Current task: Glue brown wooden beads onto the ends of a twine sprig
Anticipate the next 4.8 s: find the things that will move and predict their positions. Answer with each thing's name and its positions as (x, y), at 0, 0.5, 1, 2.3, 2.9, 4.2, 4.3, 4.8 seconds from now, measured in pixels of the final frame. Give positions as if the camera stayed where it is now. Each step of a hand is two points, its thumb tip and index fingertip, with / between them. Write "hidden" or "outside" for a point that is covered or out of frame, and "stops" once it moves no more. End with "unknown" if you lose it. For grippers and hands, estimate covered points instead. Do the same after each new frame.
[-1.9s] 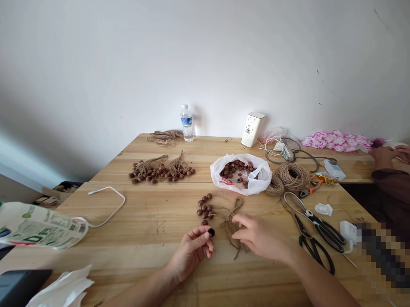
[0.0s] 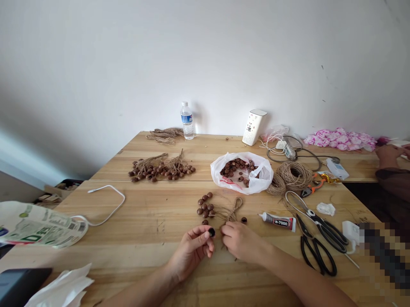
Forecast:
right hand: (225, 243)/(227, 245) (226, 237)/(223, 237) (224, 233)/(224, 240) (224, 230)/(219, 236) (225, 230)/(218, 237) (249, 209)/(243, 211) (249, 219)/(242, 217) (245, 217)/(238, 220)

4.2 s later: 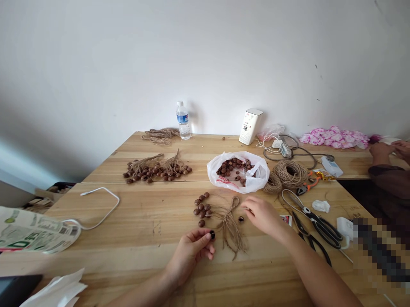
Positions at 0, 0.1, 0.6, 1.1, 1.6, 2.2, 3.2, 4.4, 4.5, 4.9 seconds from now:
brown wooden bead half: (241, 219) (241, 219) (238, 219) (232, 228) (226, 226) (223, 228) (215, 236) stops
right hand: (246, 208)/(240, 210) (246, 218)/(239, 216) (242, 216)/(235, 219) (232, 229)/(228, 223) (225, 235)/(220, 226) (225, 234)/(216, 224) (216, 239)/(214, 236) (214, 239)/(214, 239) stops

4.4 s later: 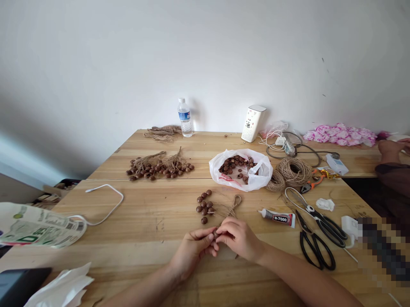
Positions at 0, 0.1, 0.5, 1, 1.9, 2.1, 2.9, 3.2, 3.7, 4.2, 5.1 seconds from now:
right hand: (217, 236)/(217, 236) (217, 237)/(217, 236) (216, 237)/(217, 237) (222, 239)/(223, 237) (224, 239)/(224, 246) (227, 244)/(226, 249) (225, 253)/(225, 249) (225, 252)/(225, 250) (224, 252)/(224, 249) (223, 251)/(224, 249) (223, 246)/(225, 247)

